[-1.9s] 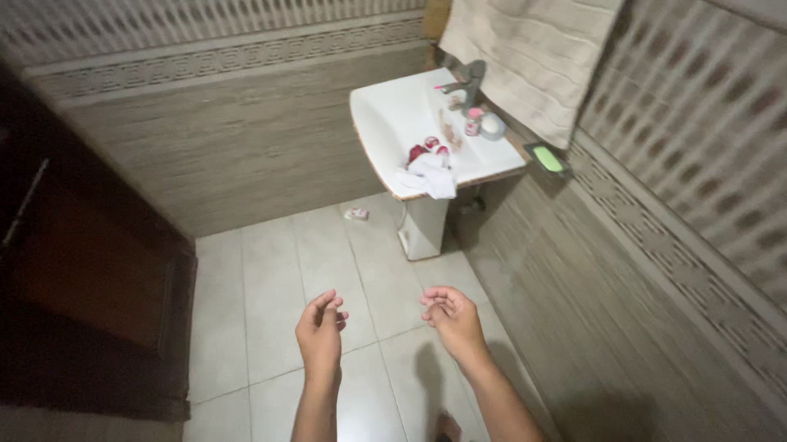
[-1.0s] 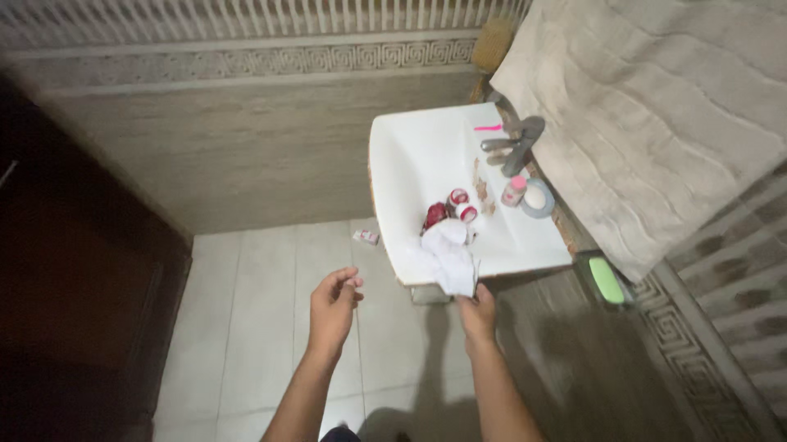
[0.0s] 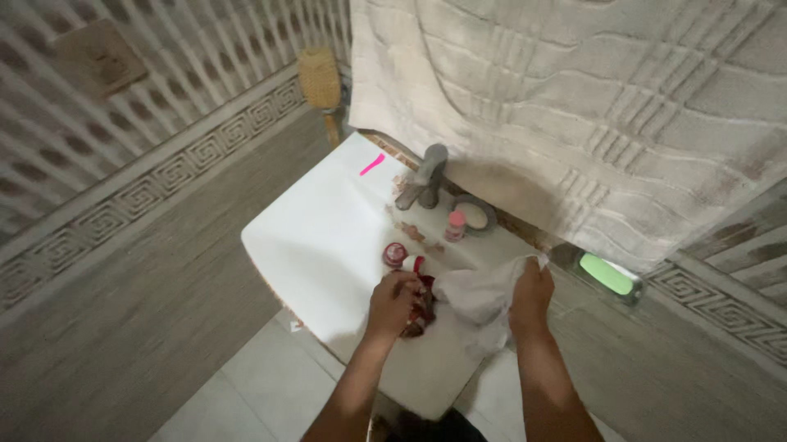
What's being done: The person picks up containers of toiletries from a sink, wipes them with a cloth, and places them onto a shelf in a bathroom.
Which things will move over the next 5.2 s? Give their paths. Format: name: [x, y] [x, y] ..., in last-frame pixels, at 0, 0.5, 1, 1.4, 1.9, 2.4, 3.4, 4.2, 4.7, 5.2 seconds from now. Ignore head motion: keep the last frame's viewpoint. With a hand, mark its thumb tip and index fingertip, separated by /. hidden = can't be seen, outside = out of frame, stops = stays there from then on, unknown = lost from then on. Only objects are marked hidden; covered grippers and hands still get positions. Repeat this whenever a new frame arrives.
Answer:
white cloth: [482, 298] [484, 260] [496, 264] [459, 225] [432, 248] [432, 281] [450, 253] [450, 261] [447, 248] [461, 274]
small bottle with pink cap: [456, 226] [456, 226] [460, 221] [450, 216] [456, 245] [475, 257] [488, 245] hidden hidden hidden
left hand: [409, 284]/[414, 282] [460, 226]/[444, 200] [481, 211]/[464, 195] [457, 210]/[462, 192] [443, 232]/[450, 228] [456, 241]/[470, 232] [481, 217]/[494, 238] [478, 241]/[490, 268] [477, 235]/[494, 225] [462, 233]/[491, 203]
right hand: [533, 258]/[523, 256] [529, 229]/[522, 239] [537, 242]/[530, 247] [454, 225]/[446, 210] [425, 224]/[456, 217] [439, 243]/[455, 245] [450, 247]/[479, 226] [487, 230]/[490, 230] [474, 218]/[511, 220] [490, 251]/[489, 258]

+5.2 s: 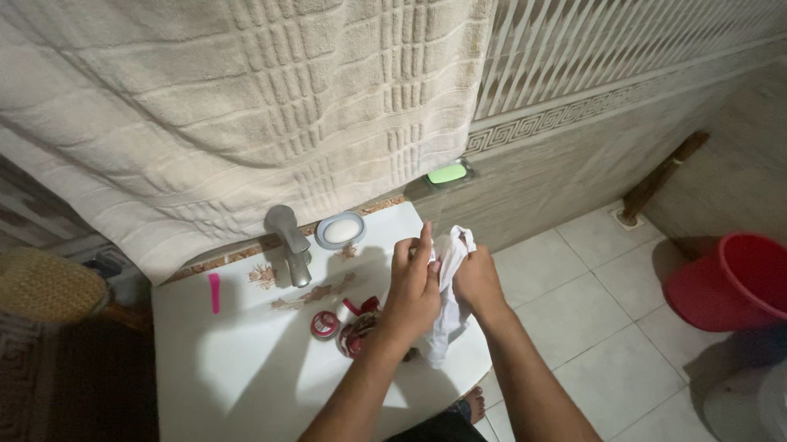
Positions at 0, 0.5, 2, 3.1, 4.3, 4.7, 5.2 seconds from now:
white cloth: [449, 289] [438, 280] [407, 346] stops
small bottle with pink cap: hidden [435, 249] [412, 244] outside outside outside outside
left hand: [433, 266]/[429, 223] [411, 253]/[408, 230] [383, 248]/[399, 236] [733, 292]/[736, 281] outside outside outside
right hand: [448, 252]/[448, 256] [429, 256]/[442, 226] [437, 303]/[437, 275] [752, 307]/[771, 279] outside outside outside

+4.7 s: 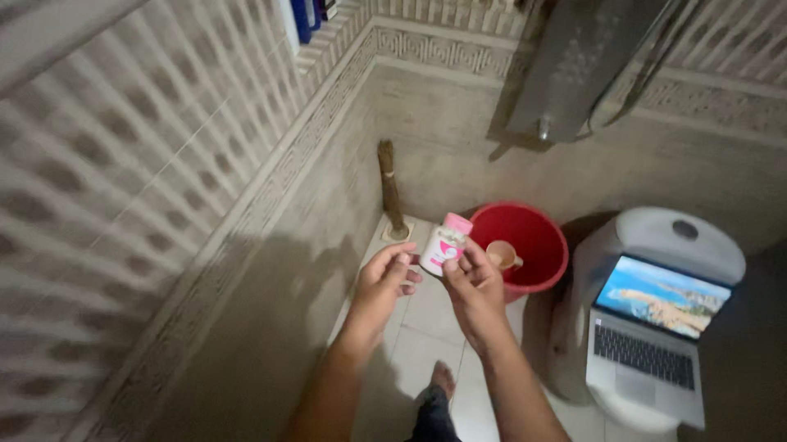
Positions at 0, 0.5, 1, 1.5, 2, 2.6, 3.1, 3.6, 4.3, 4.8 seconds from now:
small bottle with pink cap: [445, 244] [523, 119] [489, 28] outside outside outside outside hidden hidden hidden
left hand: [405, 257]/[415, 248] [468, 177]/[466, 172] [454, 108]/[449, 98] [427, 43]/[423, 23] [417, 34]/[417, 13] [419, 40]/[415, 9] [357, 77]/[355, 74] [279, 303]/[279, 296] outside outside
right hand: [449, 261]/[451, 234] [481, 180]/[484, 161] [460, 117]/[466, 92] [437, 42]/[442, 25] [435, 3]/outside [428, 6]/outside [402, 70]/[405, 51] [321, 207]/[309, 201] outside outside

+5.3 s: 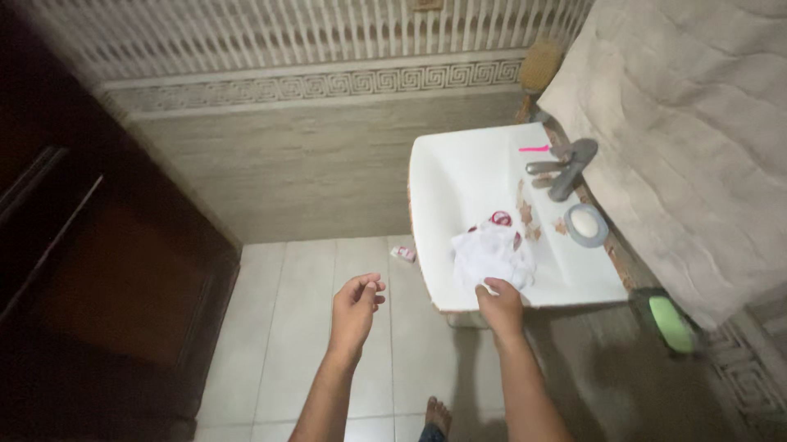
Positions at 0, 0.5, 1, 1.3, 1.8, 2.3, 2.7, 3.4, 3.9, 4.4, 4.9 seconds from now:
white cloth: [491, 257] [490, 262] [487, 251] [488, 241] [489, 215] [487, 204] [489, 207] [475, 214] [486, 215] [508, 242] [479, 204]
pink plastic spatula: [534, 149] [534, 149] [534, 149] [534, 149] [526, 149] [510, 147] [537, 183] [549, 222] [532, 257] [523, 202] [545, 204]
left hand: [372, 285]/[380, 278] [423, 204]/[429, 204] [474, 145]/[481, 149] [489, 138]/[497, 131] [500, 127]/[502, 127] [495, 123]/[492, 129] [509, 134]/[511, 141] [505, 175]/[494, 182] [487, 208]/[479, 210] [484, 150]/[480, 153] [504, 149]/[502, 155]
right hand: [479, 289]/[487, 282] [497, 253]/[522, 249] [531, 199]/[524, 209] [539, 176]/[528, 184] [518, 167]/[523, 167] [517, 159]/[512, 161] [530, 163]/[531, 164] [508, 167]/[498, 164] [522, 215]/[514, 207] [568, 230]/[561, 228] [503, 158]/[495, 157]

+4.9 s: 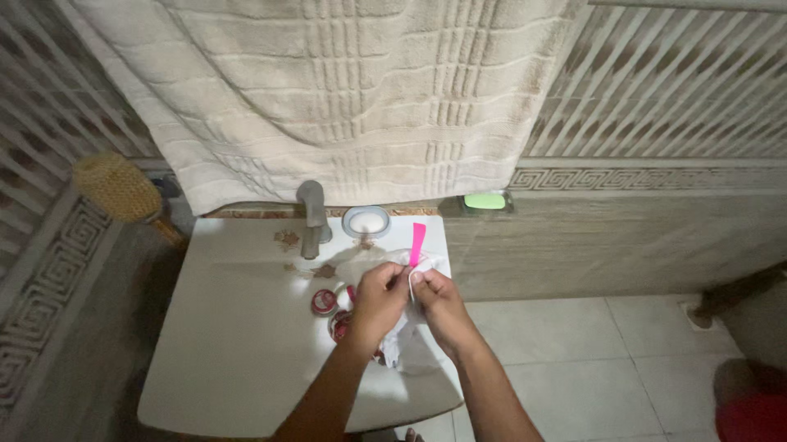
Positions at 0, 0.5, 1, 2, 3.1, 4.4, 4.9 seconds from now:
white cloth: [403, 317] [433, 256] [478, 245] [438, 303] [446, 318] hidden hidden
pink plastic spatula: [417, 246] [455, 256] [460, 265] [457, 241] [374, 230] [650, 347] outside
left hand: [410, 272]/[410, 277] [442, 278]/[433, 286] [452, 277]/[443, 285] [451, 264]/[449, 271] [359, 212]/[359, 209] [669, 332]/[676, 325] outside
right hand: [416, 277]/[404, 285] [454, 249]/[445, 260] [476, 246]/[475, 253] [458, 258]/[446, 266] [466, 273]/[459, 294] [682, 382]/[669, 377] outside

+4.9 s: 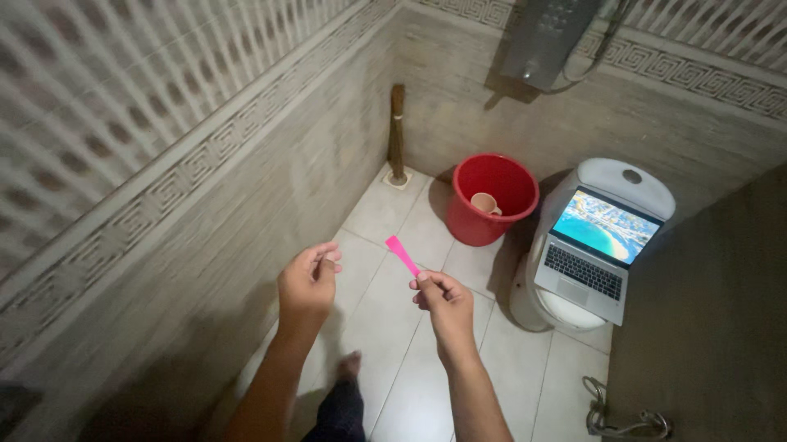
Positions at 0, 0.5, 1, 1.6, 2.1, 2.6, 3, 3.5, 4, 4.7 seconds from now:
pink plastic spatula: [403, 257] [418, 138] [451, 61] outside outside outside outside outside outside hidden
left hand: [332, 256]/[335, 246] [357, 141]/[360, 135] [381, 64]/[386, 57] outside outside outside outside outside outside [340, 80]/[331, 79]
right hand: [422, 275]/[415, 278] [433, 158]/[431, 159] [462, 88]/[462, 87] [490, 2]/[488, 3] outside outside outside outside outside [356, 50]/[351, 52]

